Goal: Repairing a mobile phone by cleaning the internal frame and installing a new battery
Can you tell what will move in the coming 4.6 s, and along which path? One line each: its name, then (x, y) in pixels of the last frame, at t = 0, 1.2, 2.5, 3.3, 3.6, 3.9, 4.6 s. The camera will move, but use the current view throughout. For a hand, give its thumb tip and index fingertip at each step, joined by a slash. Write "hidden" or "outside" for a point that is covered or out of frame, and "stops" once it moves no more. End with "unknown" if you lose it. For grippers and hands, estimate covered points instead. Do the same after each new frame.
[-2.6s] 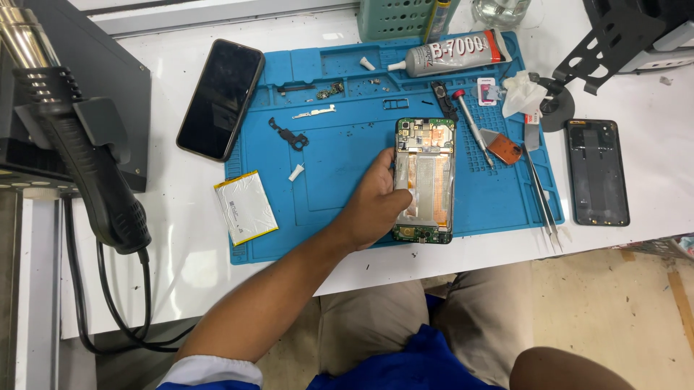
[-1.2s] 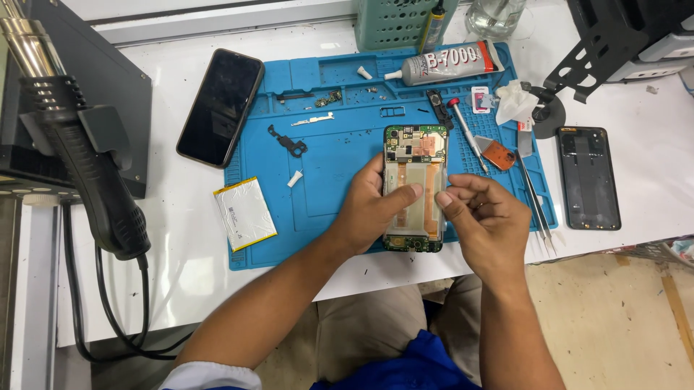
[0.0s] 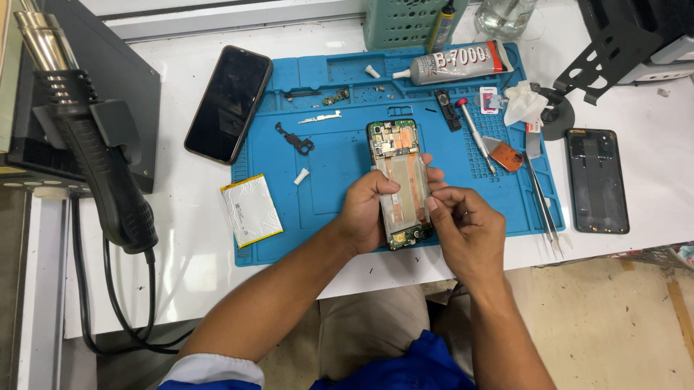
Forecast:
silver phone battery with yellow edges: (252, 210) (245, 178) (452, 196) (419, 198) (415, 199) (413, 199) (408, 195)
left hand: (395, 190)/(433, 156) (396, 184)/(434, 156) (411, 189)/(439, 158) (416, 182)/(431, 166) (388, 150)/(433, 148) (389, 159)/(436, 152) (368, 151)/(440, 153)
right hand: (430, 198)/(433, 195) (251, 203)/(251, 178) (463, 195)/(467, 171) (432, 197)/(444, 163) (428, 199)/(442, 163) (426, 202)/(445, 163) (416, 215)/(456, 184)

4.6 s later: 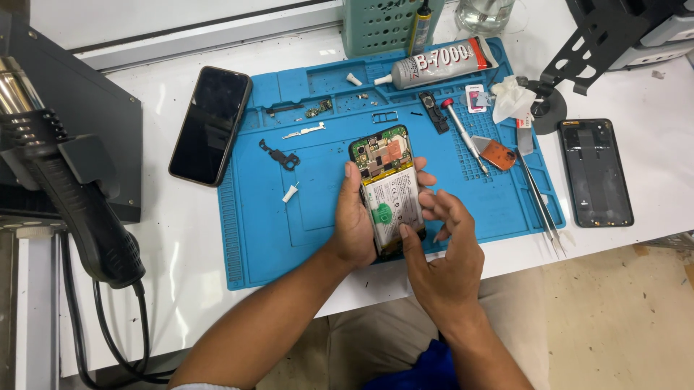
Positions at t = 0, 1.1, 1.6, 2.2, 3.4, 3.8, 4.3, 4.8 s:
opened phone with exposed circuit board: (388, 191) (389, 188) (394, 195) (390, 202) (398, 189) (399, 190) (400, 200) (392, 212)
silver phone battery with yellow edges: (394, 207) (396, 202) (400, 207) (395, 215) (405, 201) (407, 204) (416, 207) (406, 213)
left hand: (349, 165)/(424, 160) (400, 193)/(426, 161) (404, 189)/(429, 166) (410, 185)/(409, 161) (408, 178)/(422, 165) (416, 186)/(427, 179) (330, 140)/(328, 116) (286, 166)/(253, 150)
right hand: (404, 226)/(442, 192) (416, 214)/(426, 201) (419, 215)/(424, 214) (412, 223)/(402, 215) (389, 233)/(423, 188) (372, 240)/(428, 179) (422, 248)/(431, 178) (428, 251)/(409, 191)

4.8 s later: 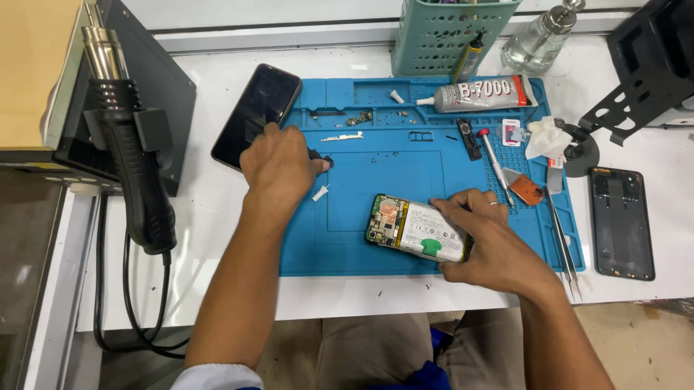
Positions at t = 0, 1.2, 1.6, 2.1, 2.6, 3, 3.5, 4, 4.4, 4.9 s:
black plastic camera bracket: (320, 159) (431, 181) (442, 196) (450, 195) (455, 189) (414, 210) (378, 212) (370, 217) stops
left hand: (321, 168)/(293, 148) (410, 194)/(409, 201) (421, 207)/(427, 198) (419, 200)/(425, 211) (415, 185)/(427, 206) (395, 222)/(408, 209) (369, 226)/(372, 220) (362, 229)/(372, 202) (366, 230)/(373, 199) (370, 226)/(377, 196)
right hand: (446, 273)/(436, 211) (468, 197)/(461, 170) (470, 192)/(466, 176) (473, 194)/(467, 176) (460, 197)/(452, 182) (417, 209)/(426, 182) (428, 207)/(435, 185) (464, 210)/(469, 198) stops

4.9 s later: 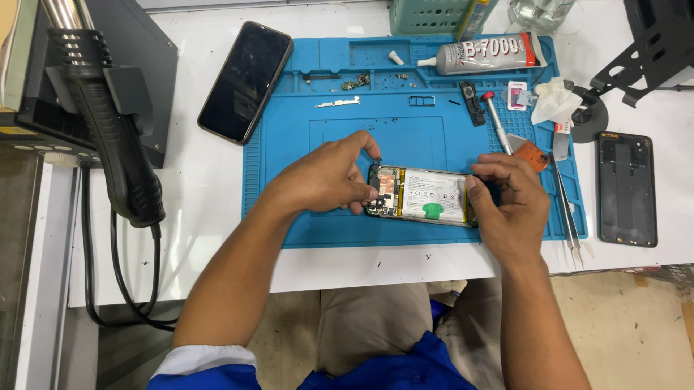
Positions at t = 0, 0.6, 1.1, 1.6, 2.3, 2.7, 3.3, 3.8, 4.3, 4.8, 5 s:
left hand: (370, 195)/(378, 163) (369, 196)/(375, 165) (370, 200)/(372, 166) (368, 200)/(372, 168) (374, 194)/(374, 169) (373, 187)/(371, 169) (378, 187)/(370, 170) (382, 184)/(374, 169) (376, 184)/(373, 170) (368, 202)/(376, 166) (367, 205)/(374, 169)

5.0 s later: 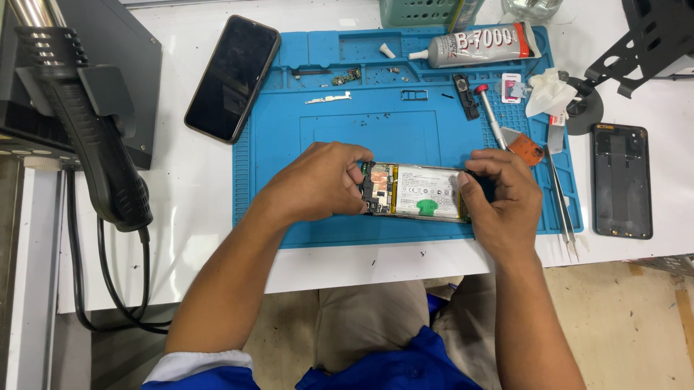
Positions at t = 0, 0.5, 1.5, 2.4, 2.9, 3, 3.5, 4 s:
left hand: (360, 204)/(367, 167) (360, 207)/(364, 170) (363, 209)/(366, 169) (358, 206)/(359, 180) (358, 182)/(363, 175) (360, 180)/(363, 176) (362, 182)/(360, 181) (358, 182)/(362, 165)

